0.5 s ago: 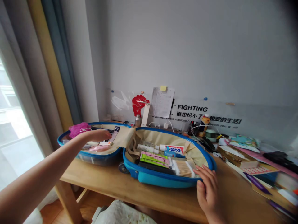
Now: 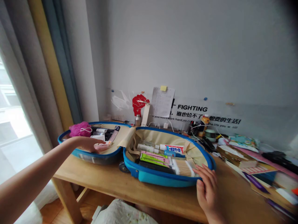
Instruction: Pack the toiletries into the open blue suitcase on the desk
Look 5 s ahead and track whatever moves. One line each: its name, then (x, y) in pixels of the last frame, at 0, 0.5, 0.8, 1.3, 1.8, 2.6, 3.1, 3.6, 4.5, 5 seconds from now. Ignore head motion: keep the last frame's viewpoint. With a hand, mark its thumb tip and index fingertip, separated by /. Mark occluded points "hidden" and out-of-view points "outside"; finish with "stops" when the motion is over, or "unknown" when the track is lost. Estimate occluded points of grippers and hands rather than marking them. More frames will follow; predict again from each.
round pink sponge in clear wrapper: (102, 147) (105, 141) (130, 132) (156, 158) (149, 159) stops
small peach box: (107, 143) (107, 143) (107, 143) (107, 143) (107, 143) (107, 143) (109, 142) (117, 131) (151, 138) (150, 140)
left hand: (96, 154)/(104, 146) (105, 138)/(106, 140) (124, 134)/(130, 129) (154, 164)/(156, 156) (151, 160)/(154, 150) (125, 133)/(130, 130) (107, 146)/(109, 141) (118, 132)/(118, 129) (150, 141)/(152, 138) (151, 140)/(153, 138)

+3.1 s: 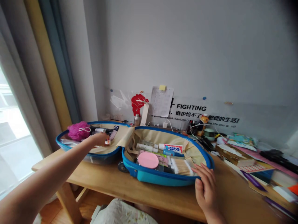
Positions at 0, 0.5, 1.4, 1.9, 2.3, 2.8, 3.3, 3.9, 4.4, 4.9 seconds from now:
small peach box: (108, 142) (116, 130) (150, 138) (149, 140) stops
small clear bottle: hidden hidden hidden hidden hidden hidden (98, 141) (102, 145) (111, 136) (155, 141)
left hand: (106, 146)/(108, 141) (116, 132)/(117, 129) (149, 141)/(151, 137) (149, 140)/(151, 137) (121, 119)/(123, 118) (89, 138)/(94, 136) (98, 145)/(101, 141) (100, 146)/(100, 146) (111, 139)/(108, 140) (152, 142)/(154, 141)

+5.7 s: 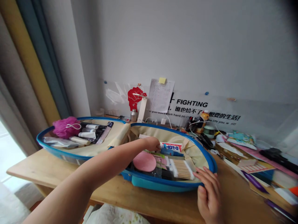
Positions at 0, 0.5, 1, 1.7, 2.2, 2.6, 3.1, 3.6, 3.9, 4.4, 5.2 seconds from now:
left hand: (157, 150)/(156, 150) (156, 152)/(156, 150) (153, 151)/(153, 150) (154, 152)/(156, 152) (154, 151)/(156, 150) (156, 145)/(157, 147) (161, 141)/(162, 140) (159, 139)/(160, 141) (156, 145)/(157, 146) (155, 150)/(157, 151) (161, 139)/(161, 141)

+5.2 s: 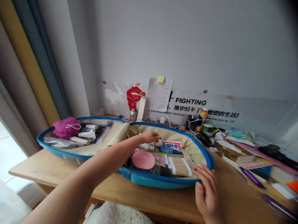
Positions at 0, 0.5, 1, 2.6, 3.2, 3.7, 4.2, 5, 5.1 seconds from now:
white squeeze tube: (87, 134) (87, 134) (87, 134) (87, 134) (87, 134) (87, 134) (87, 132) (142, 146) (142, 146)
left hand: (160, 137)/(160, 140) (156, 143)/(157, 142) (156, 148)/(157, 148) (156, 138)/(159, 139) (92, 123)/(94, 123) (82, 136)/(85, 132) (85, 131)/(86, 128) (135, 148)/(137, 145) (135, 146)/(137, 145)

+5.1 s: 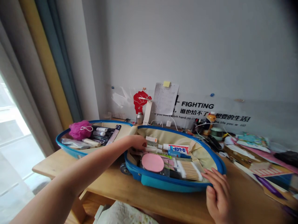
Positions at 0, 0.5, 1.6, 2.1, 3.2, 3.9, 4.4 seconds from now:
cream cosmetic tube: (91, 143) (91, 143) hidden (152, 137) (151, 146) stops
left hand: (144, 149)/(145, 148) (120, 122)/(123, 123) unknown

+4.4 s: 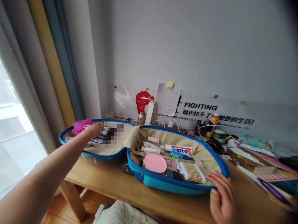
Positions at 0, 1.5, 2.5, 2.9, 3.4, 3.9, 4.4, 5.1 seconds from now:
small white tube: (103, 133) (153, 143) stops
small white bottle: (107, 128) (107, 128) (106, 128) (125, 118) (154, 138) stops
left hand: (98, 134)/(102, 130) (150, 143)/(152, 142) (102, 132)/(107, 128) (123, 122)/(125, 118) (152, 140)/(153, 137) unknown

